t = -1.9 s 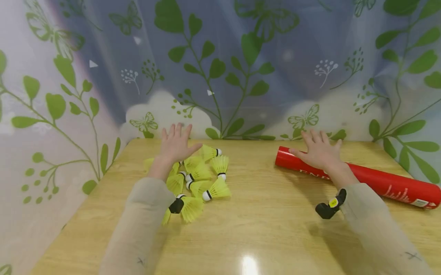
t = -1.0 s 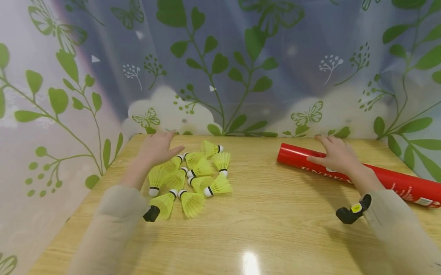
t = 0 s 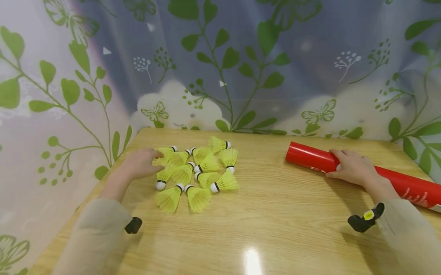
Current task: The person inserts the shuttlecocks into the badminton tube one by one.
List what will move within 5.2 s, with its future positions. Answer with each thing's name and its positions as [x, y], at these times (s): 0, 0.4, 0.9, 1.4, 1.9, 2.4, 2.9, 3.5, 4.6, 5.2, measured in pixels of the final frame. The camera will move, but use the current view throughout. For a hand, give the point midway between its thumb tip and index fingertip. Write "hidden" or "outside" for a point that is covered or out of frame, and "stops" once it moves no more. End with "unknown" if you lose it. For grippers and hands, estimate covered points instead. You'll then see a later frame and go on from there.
red badminton tube: [367, 175] [367, 175] [368, 175] [368, 170] [353, 165] [341, 168] [337, 169] stops
yellow shuttlecock: [163, 177] [164, 176] [157, 178] [160, 161] [185, 150] [217, 152] [234, 149] [247, 148] [261, 154] [263, 153]
left hand: [167, 161] [165, 164] [160, 166] [161, 155] [184, 147] [213, 148] [231, 146] [244, 145] [255, 159] [260, 162]
right hand: [321, 161] [321, 162] [323, 161] [324, 157] [312, 155] [299, 160] [301, 162] [300, 161] [299, 163] [298, 164]

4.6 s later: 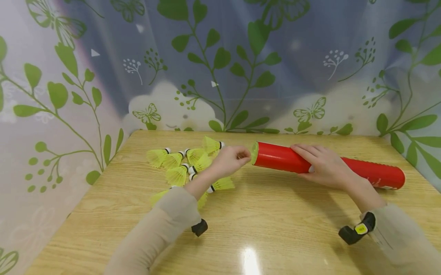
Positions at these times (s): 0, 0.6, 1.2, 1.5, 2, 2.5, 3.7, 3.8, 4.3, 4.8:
yellow shuttlecock: [223, 183] [223, 183] [223, 183] [223, 183] [223, 183] [220, 184] [235, 160] [236, 157] [243, 148] [250, 151]
left hand: [249, 158] [254, 161] [244, 157] [235, 162] [228, 172] [228, 177] [228, 156] [228, 153] [232, 148] [240, 152]

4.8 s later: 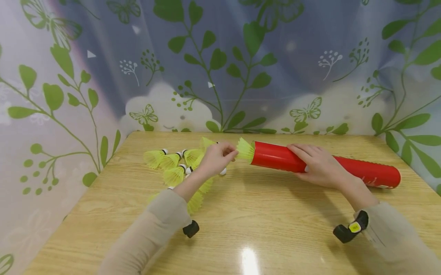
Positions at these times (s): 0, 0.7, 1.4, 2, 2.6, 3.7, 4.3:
left hand: [237, 153] [247, 157] [251, 158] [246, 156] [224, 155] [172, 164] [169, 172]

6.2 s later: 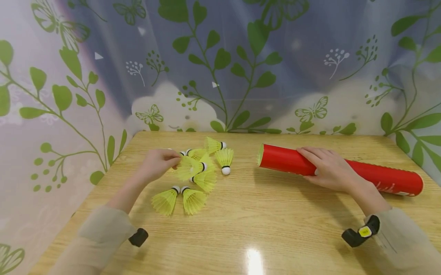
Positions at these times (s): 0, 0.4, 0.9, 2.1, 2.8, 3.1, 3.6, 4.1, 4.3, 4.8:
red badminton tube: [340, 170] [341, 169] [338, 169] [328, 168] [326, 167] stops
yellow shuttlecock: [192, 168] [209, 165] [229, 163] [246, 156] [248, 156] stops
left hand: [184, 158] [201, 155] [220, 152] [241, 149] [245, 152] [247, 152] [250, 151] stops

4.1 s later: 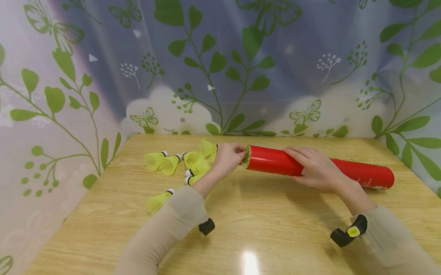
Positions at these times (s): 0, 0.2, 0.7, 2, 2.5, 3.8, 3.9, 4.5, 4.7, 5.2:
yellow shuttlecock: [158, 202] [158, 202] [158, 202] [158, 202] [158, 202] [158, 205] [158, 204] [168, 191] [175, 185] [198, 173]
left hand: [246, 153] [247, 153] [246, 153] [202, 160] [177, 179] [157, 193] [157, 192] [165, 177] [171, 172] [192, 163]

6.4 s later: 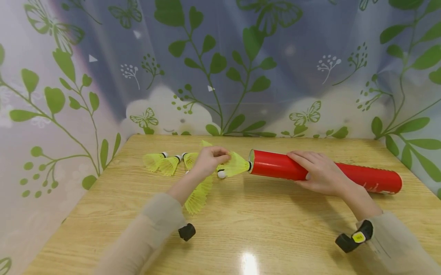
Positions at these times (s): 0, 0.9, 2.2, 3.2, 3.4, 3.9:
yellow shuttlecock: [236, 164] [244, 162] [249, 162] [252, 159] [253, 158] hidden
left hand: [230, 155] [240, 154] [247, 160] [251, 157] [251, 156] [244, 151]

